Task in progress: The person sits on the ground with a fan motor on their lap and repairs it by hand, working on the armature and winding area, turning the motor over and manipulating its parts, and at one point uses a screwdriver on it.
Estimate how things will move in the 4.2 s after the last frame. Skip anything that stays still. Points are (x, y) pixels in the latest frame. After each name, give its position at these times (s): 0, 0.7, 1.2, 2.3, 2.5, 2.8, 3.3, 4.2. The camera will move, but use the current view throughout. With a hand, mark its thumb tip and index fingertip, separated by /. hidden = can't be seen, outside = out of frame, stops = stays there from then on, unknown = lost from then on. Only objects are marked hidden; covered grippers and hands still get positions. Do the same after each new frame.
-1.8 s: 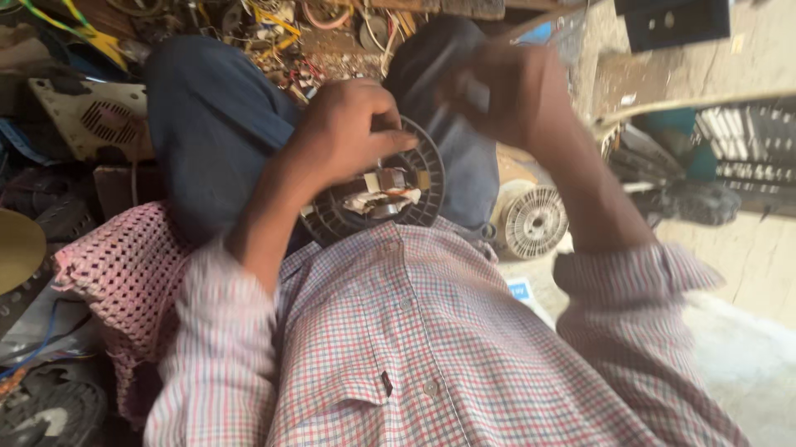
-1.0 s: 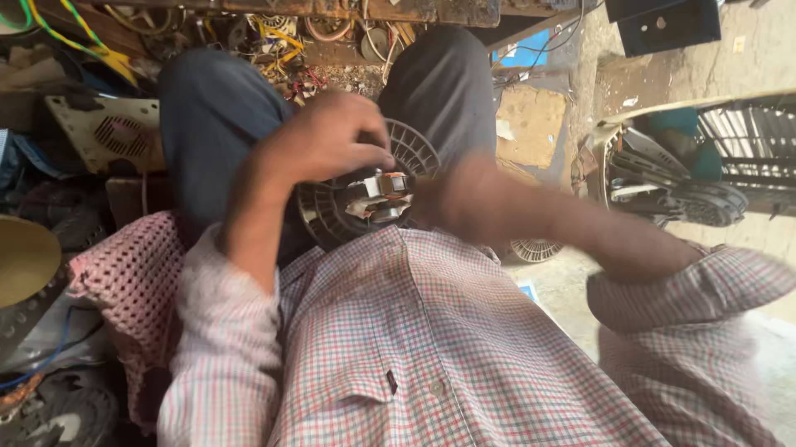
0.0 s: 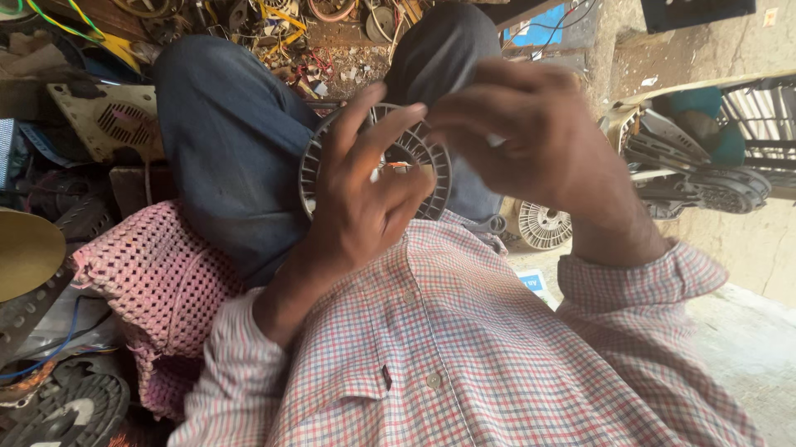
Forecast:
left hand: (422, 176)/(412, 184) (375, 150)/(376, 141) (414, 136)/(395, 130) (383, 202)/(389, 184) (397, 224)/(410, 213) (390, 211)/(394, 204) (407, 137)/(398, 119) (403, 226)/(394, 215)
right hand: (437, 133)/(441, 122) (432, 272)/(422, 267) (432, 105)/(429, 96) (435, 245)/(452, 243) (433, 260)/(459, 259) (400, 185)/(394, 174) (443, 202)/(433, 200) (410, 206)/(410, 201)

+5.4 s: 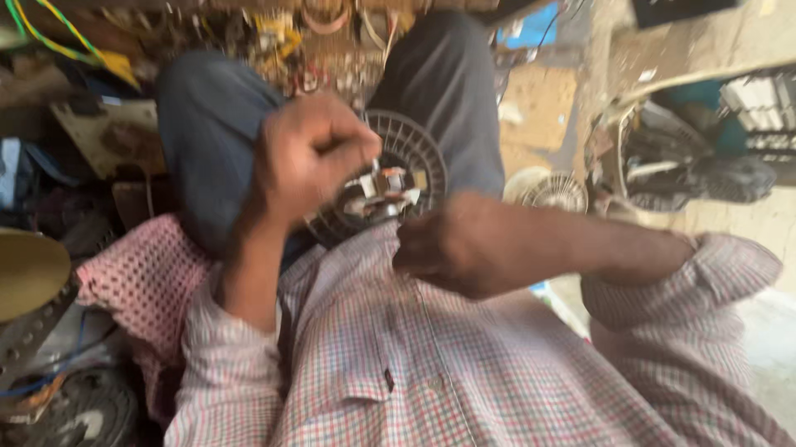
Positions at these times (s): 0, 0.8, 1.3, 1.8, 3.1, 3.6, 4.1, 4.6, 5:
small motor with round black slotted base: (381, 187) (383, 187) (380, 190) (380, 186) (362, 198) (387, 184) (382, 182) (372, 182) (360, 175)
left hand: (381, 137)/(367, 133) (370, 215)/(360, 223) (371, 147)/(366, 141) (405, 139)/(392, 127) (368, 219)/(364, 213) (392, 195)/(400, 160) (390, 181)/(392, 165) (355, 191)/(349, 180) (376, 135)/(365, 131)
right hand: (421, 245)/(411, 243) (413, 176)/(395, 166) (419, 260)/(415, 254) (438, 148)/(441, 141) (363, 185)/(365, 182) (363, 125)/(359, 101) (358, 111)/(363, 100) (362, 111)/(366, 100) (402, 131)/(404, 124)

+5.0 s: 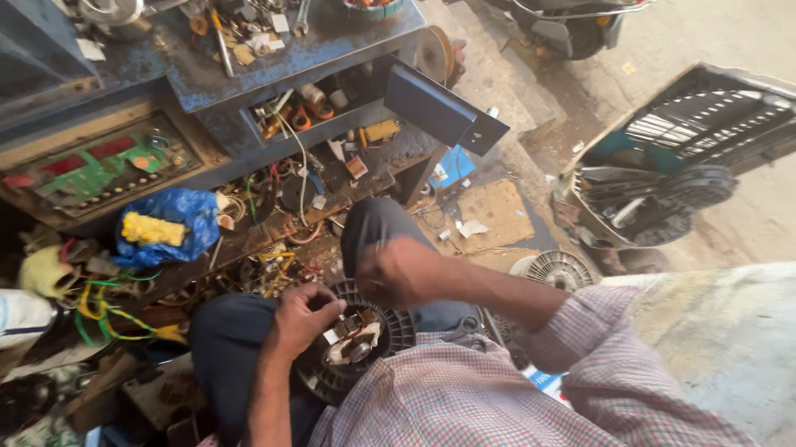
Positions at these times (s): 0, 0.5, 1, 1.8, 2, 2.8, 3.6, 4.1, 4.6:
left hand: (350, 300)/(343, 301) (367, 358)/(369, 345) (353, 299)/(343, 294) (347, 321)/(343, 312) (347, 369)/(340, 363) (318, 326)/(312, 326) (360, 287)/(347, 288) (335, 337)/(329, 342) (366, 355)/(356, 360)
right hand: (366, 289)/(366, 283) (384, 364)/(378, 363) (406, 323)/(405, 318) (388, 372)/(393, 368) (350, 291)/(347, 287) (354, 269)/(352, 262) (378, 243)/(380, 239) (353, 267)/(346, 262) (363, 310)/(359, 313)

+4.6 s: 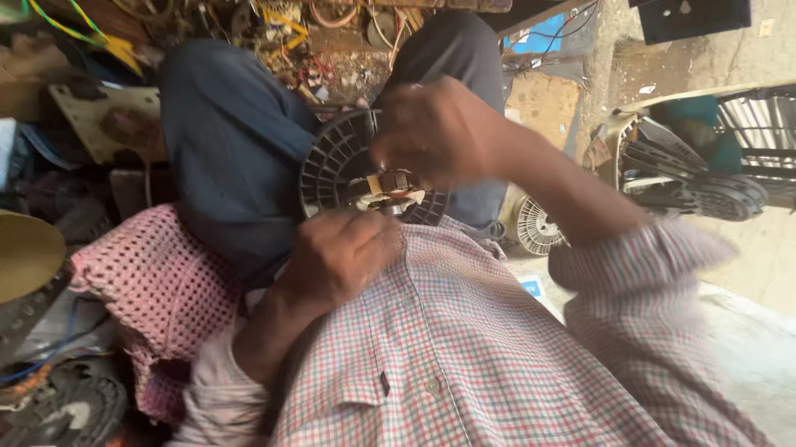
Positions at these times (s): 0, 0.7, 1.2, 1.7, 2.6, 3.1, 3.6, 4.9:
left hand: (377, 214)/(364, 214) (375, 207)/(365, 212) (403, 211)/(402, 197) (405, 156)/(399, 142) (387, 224)/(387, 217) (414, 219)/(408, 209) (402, 148)/(390, 132) (409, 148)/(398, 131)
right hand: (402, 168)/(396, 169) (387, 144)/(390, 141) (405, 219)/(395, 213) (427, 219)/(436, 216) (396, 165)/(389, 162) (423, 129)/(429, 116) (427, 199)/(431, 190) (440, 180)/(435, 173)

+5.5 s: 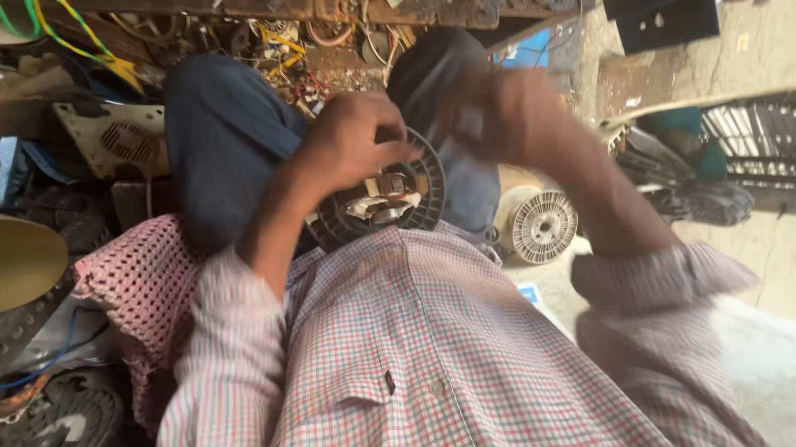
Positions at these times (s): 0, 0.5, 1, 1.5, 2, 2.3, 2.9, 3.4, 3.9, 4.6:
small motor with round black slotted base: (383, 194) (386, 193) (382, 202) (386, 193) (381, 192) (385, 193) (376, 192) (383, 193) (391, 188) (398, 187)
left hand: (415, 153)/(397, 139) (333, 181)/(328, 174) (383, 239)/(383, 235) (392, 153)/(382, 146) (415, 153)/(401, 136) (375, 218)/(367, 205) (387, 221)/(387, 211) (403, 151)/(394, 141) (430, 150)/(411, 135) (368, 202)/(357, 195)
right hand: (451, 143)/(444, 136) (403, 109)/(403, 102) (402, 189)/(390, 179) (430, 244)/(428, 239) (449, 148)/(440, 144) (410, 183)/(398, 177) (405, 210)/(399, 204) (422, 249)/(431, 246) (452, 98)/(452, 90) (416, 96)/(418, 88)

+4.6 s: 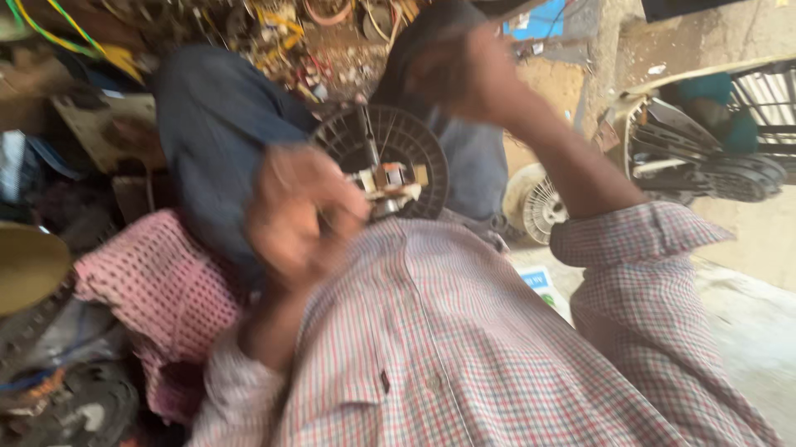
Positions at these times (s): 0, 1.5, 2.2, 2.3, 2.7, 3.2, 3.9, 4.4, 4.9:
small motor with round black slotted base: (387, 184) (382, 185) (385, 187) (379, 187) (382, 186) (382, 191) (386, 186) (376, 173) (375, 168)
left hand: (357, 200)/(346, 193) (407, 138)/(390, 124) (412, 139)/(393, 126) (407, 144)/(398, 129) (329, 169)/(321, 159) (394, 216)/(385, 214) (383, 193)/(344, 143) (349, 216)/(345, 189) (346, 225)/(357, 211)
right hand: (407, 84)/(409, 75) (442, 117)/(431, 120) (450, 132)/(447, 132) (431, 212)/(433, 205) (409, 99)/(405, 92) (405, 173)/(390, 167) (415, 90)/(417, 97) (381, 188)/(355, 147) (368, 178)/(351, 137)

